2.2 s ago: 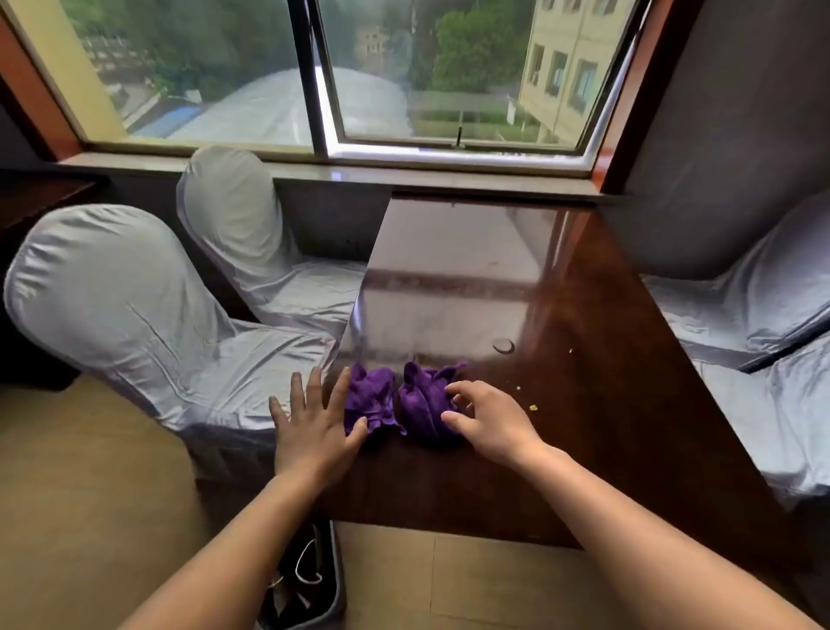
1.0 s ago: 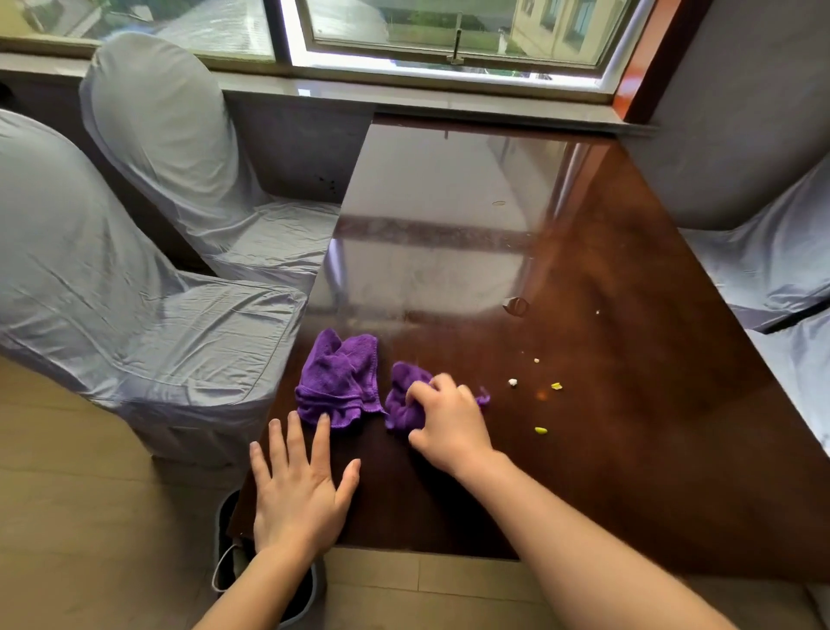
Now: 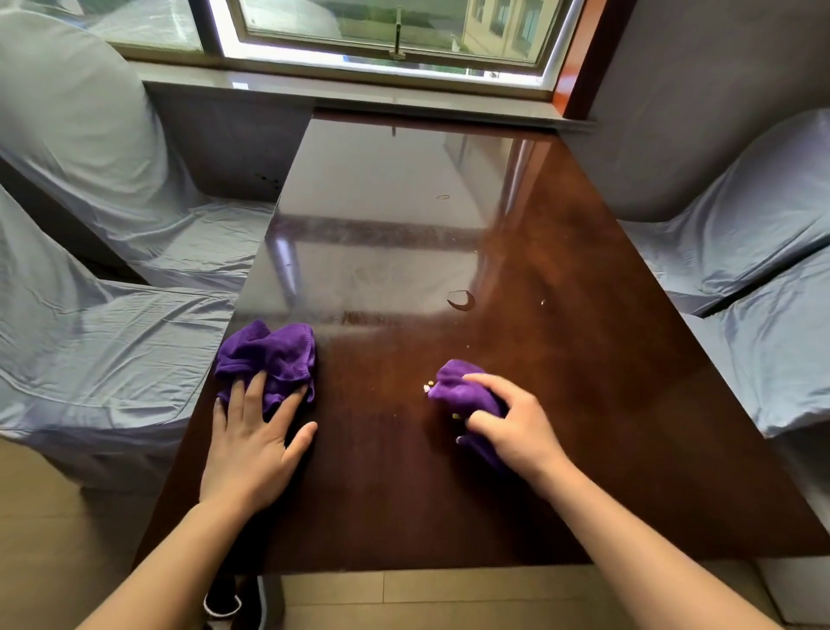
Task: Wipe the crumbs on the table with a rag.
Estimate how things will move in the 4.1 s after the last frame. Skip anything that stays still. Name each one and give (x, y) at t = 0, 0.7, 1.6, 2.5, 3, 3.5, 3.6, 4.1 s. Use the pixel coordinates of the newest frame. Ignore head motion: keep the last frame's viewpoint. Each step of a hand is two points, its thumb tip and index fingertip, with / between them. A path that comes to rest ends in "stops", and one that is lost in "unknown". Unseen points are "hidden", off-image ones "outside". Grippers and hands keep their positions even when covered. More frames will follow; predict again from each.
purple rag: (467, 400) (438, 373) (423, 441) (362, 450) (353, 417) (464, 444) (447, 465) (398, 441)
yellow and white crumbs: (437, 395) (458, 440) (413, 399) (339, 458) (293, 482) stops
left hand: (310, 425)/(300, 385) (288, 443)/(286, 399) (272, 467)/(274, 421) (270, 466)/(273, 420) (270, 464)/(272, 419) (263, 461)/(271, 420) (263, 462)/(271, 421) (253, 466)/(268, 422)
right hand: (470, 425)/(460, 382) (442, 397)/(432, 365) (421, 476)/(421, 427) (368, 449)/(356, 418) (354, 428)/(345, 402) (463, 445)/(450, 419) (446, 468)/(439, 441) (405, 422)/(406, 396)

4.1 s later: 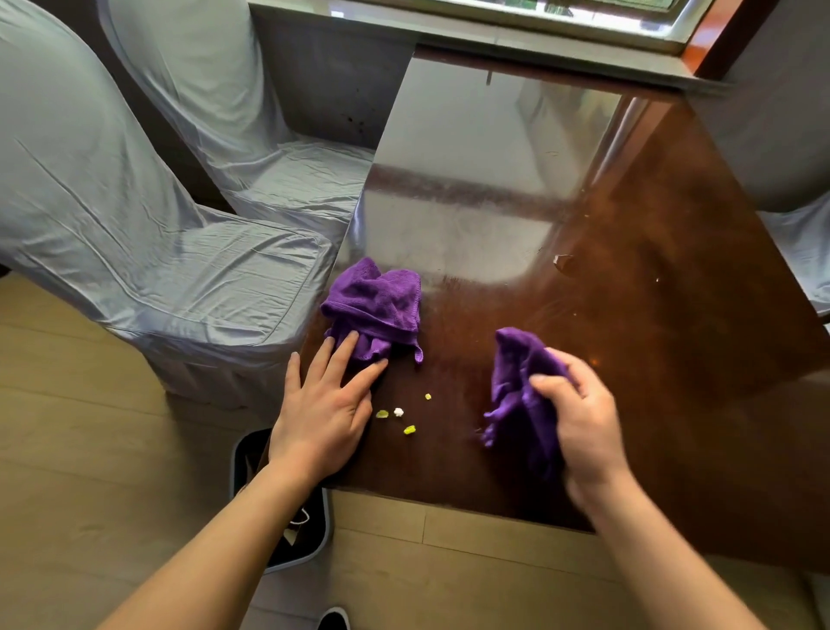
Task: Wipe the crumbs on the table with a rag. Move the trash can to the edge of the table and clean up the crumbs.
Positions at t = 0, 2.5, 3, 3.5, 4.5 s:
purple rag: (523, 394) hidden hidden hidden (393, 494)
gray trash can with paper bag: (283, 509) (283, 509) hidden hidden (338, 580)
yellow and white crumbs: (401, 416) (401, 416) (401, 416) (401, 416) (349, 463)

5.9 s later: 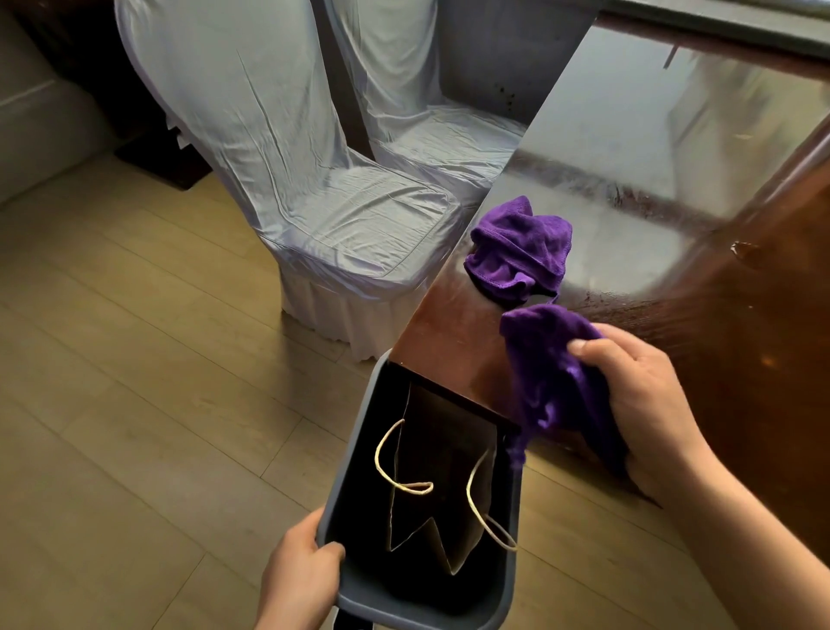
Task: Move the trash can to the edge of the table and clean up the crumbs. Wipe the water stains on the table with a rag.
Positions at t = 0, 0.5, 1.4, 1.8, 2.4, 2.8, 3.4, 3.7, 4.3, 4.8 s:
purple rag: (555, 377) (539, 390) (527, 329) (479, 310) (445, 306) (444, 305) (462, 318) (615, 342) (814, 384) outside
gray trash can with paper bag: (425, 496) (424, 494) (362, 461) (354, 436) (364, 437) (361, 435) (373, 433) (373, 433) hidden hidden
left hand: (333, 556)/(349, 521) (332, 559)/(349, 518) (306, 530)/(311, 512) (315, 499)/(316, 484) (329, 487)/(328, 475) (331, 452)/(314, 434) (361, 381)/(340, 343) (379, 334)/(388, 288) (661, 308)/(650, 268) (669, 289)/(647, 243)
right hand: (572, 349)/(545, 335) (552, 345)/(525, 357) (512, 356)/(524, 327) (460, 338)/(471, 309) (430, 333)/(434, 305) (426, 334)/(432, 304) (453, 350)/(458, 337) (618, 378)/(611, 354) (824, 423)/outside outside

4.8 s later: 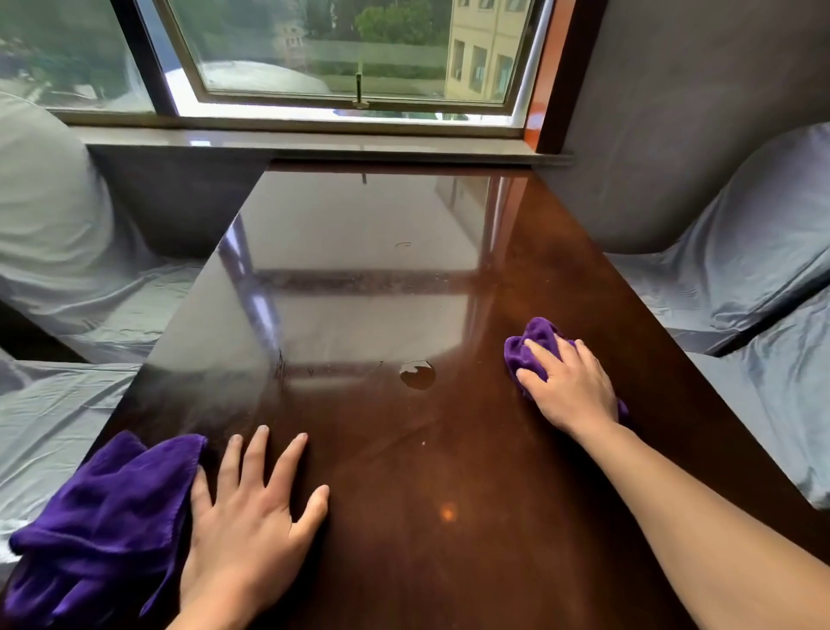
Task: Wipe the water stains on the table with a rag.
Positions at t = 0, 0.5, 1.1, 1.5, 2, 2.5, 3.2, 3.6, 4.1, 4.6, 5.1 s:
purple rag: (538, 353) (455, 518) (436, 372) (434, 481) (420, 346) (420, 487) (485, 392) (476, 344) (395, 420) (349, 417) (512, 395)
left hand: (320, 485)/(297, 424) (321, 488)/(299, 429) (319, 487)/(298, 432) (320, 489)/(298, 435) (321, 487)/(297, 436) (320, 488)/(296, 437) (319, 490)/(297, 440) (319, 491)/(297, 444) (307, 487)/(296, 440) (301, 485)/(295, 437) (298, 485)/(295, 439)
right hand: (519, 369)/(532, 341) (493, 560)/(475, 499) (428, 407)/(422, 379) (454, 509)/(445, 463) (404, 364)/(395, 348) (428, 449)/(425, 456) (487, 424)/(492, 381) (461, 350)/(464, 339) (406, 429)/(411, 392) (334, 452)/(330, 427) (504, 405)/(516, 382)

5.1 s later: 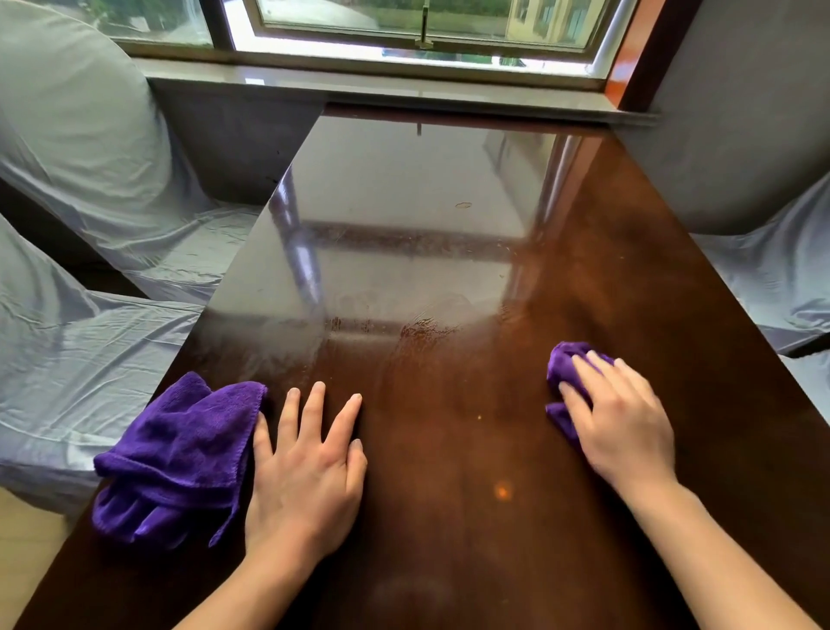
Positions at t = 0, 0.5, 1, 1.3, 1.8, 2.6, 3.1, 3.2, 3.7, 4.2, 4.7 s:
purple rag: (572, 377) (430, 391) (358, 380) (326, 350) (319, 384) (302, 395) (302, 395) (302, 395) (311, 410) (323, 417) (326, 410)
purple rag: (179, 459) (179, 459) (179, 459) (179, 459) (179, 459) (343, 450) (393, 470) (395, 433) (395, 342) (377, 559) (479, 320)
left hand: (354, 444)/(350, 398) (355, 439)/(351, 393) (299, 487)/(311, 438) (249, 528)/(263, 473) (255, 516)/(248, 463) (229, 544)/(236, 509) (338, 455)/(291, 384) (334, 449)/(290, 376) (324, 461)/(282, 398) (332, 461)/(329, 398) (331, 456)/(319, 391)
right hand: (567, 387)/(581, 365) (407, 421)/(410, 390) (313, 405)/(324, 377) (280, 361)/(292, 350) (267, 433)/(277, 394) (397, 466)/(381, 430) (387, 485)/(401, 435) (395, 436)/(410, 394) (390, 343)/(393, 324) (392, 558)/(399, 502) (485, 310)/(500, 310)

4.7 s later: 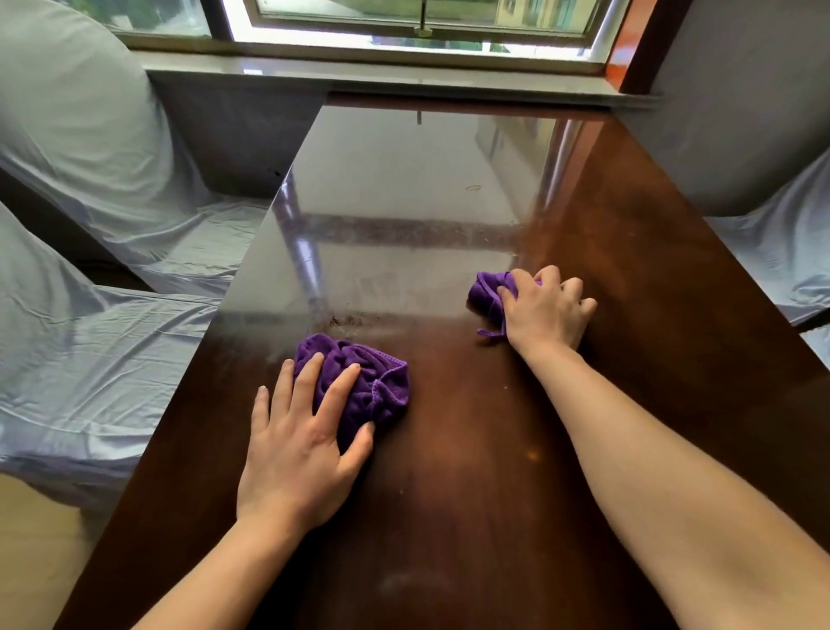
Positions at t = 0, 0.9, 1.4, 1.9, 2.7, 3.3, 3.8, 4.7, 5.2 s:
purple rag: (359, 382) (355, 384) (335, 383) (319, 379) (316, 395) stops
purple rag: (497, 297) (392, 479) (439, 345) (396, 350) (551, 391) (587, 289) (555, 330) (571, 281) (492, 477)
left hand: (365, 427)/(349, 365) (360, 428)/(347, 369) (330, 430)/(313, 393) (325, 427)/(318, 379) (475, 403)/(469, 353) (490, 378)/(477, 326) (492, 379)/(480, 327) (488, 380)/(452, 357) (477, 387)/(451, 370)
right hand: (504, 286)/(518, 287) (391, 533)/(388, 476) (435, 337)/(441, 311) (421, 356)/(406, 329) (557, 423)/(567, 382) (603, 281)/(612, 278) (584, 328)/(591, 310) (607, 289)/(607, 277) (531, 518)/(525, 470)

